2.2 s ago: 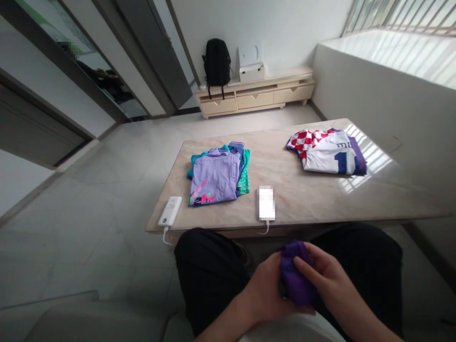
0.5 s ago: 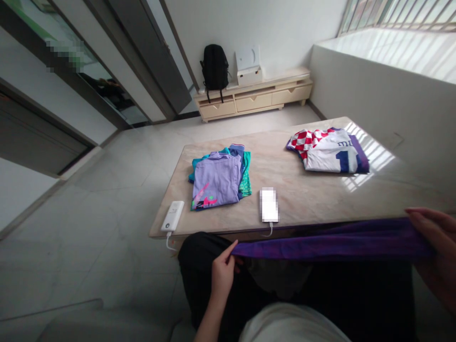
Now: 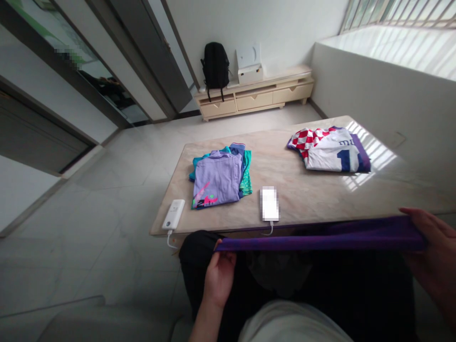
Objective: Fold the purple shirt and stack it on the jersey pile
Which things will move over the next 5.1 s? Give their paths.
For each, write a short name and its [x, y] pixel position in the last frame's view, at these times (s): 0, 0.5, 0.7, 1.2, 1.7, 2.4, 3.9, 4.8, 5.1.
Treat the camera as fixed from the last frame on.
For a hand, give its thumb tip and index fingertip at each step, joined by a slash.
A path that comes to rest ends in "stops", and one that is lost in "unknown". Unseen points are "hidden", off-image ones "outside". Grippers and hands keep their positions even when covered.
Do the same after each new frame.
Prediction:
dark purple shirt: [328, 238] [314, 234] [310, 232] [303, 235] [298, 258] [287, 284] [286, 273] [281, 260] [284, 260]
left hand: [220, 249]/[218, 242] [213, 245]/[210, 239] [209, 245]/[206, 240] [199, 241]/[195, 237] [202, 243]/[199, 231] [283, 279]/[283, 261] [284, 279]/[285, 251] [258, 265]/[265, 260] [259, 270]/[270, 262]

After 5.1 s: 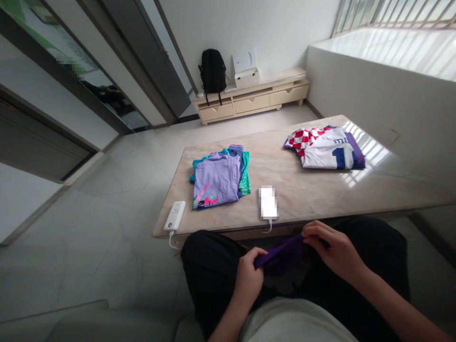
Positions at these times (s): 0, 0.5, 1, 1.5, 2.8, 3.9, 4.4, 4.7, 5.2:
dark purple shirt: [281, 255] [284, 251] [291, 248] [291, 263] [291, 269] [294, 222] [332, 141] [374, 52] [312, 209]
left hand: [259, 266]/[269, 257] [258, 264]/[266, 260] [254, 263]/[257, 254] [249, 279]/[259, 278] [258, 287]/[256, 281] [240, 190]/[244, 185] unknown
right hand: [306, 238]/[304, 240] [310, 237]/[308, 240] [327, 234]/[329, 231] [333, 249]/[329, 248] [328, 257]/[326, 259] [357, 166]/[349, 163] unknown

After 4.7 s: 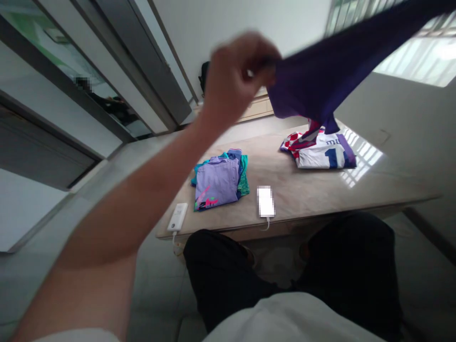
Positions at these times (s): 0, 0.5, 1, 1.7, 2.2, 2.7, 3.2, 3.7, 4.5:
dark purple shirt: [328, 74] [304, 203] [302, 206] [296, 171] [297, 173] [298, 175] [299, 177] [346, 204] [343, 124]
left hand: [271, 102]/[278, 100] [285, 261]/[294, 261] [280, 262]/[287, 261] [275, 152]/[277, 147] [272, 204]/[273, 203] [280, 197]/[280, 196] [282, 200]/[283, 200] [293, 156]/[301, 154] [313, 141]/[317, 143]

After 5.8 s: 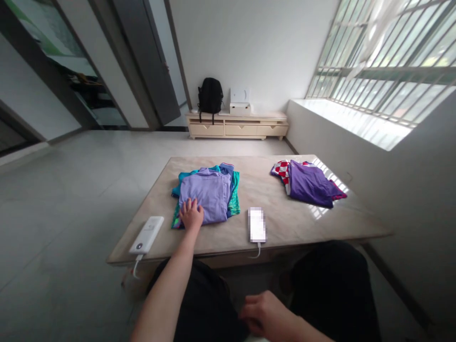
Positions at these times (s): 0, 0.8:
right hand: [251, 315]/[243, 310] [271, 312]/[274, 308]

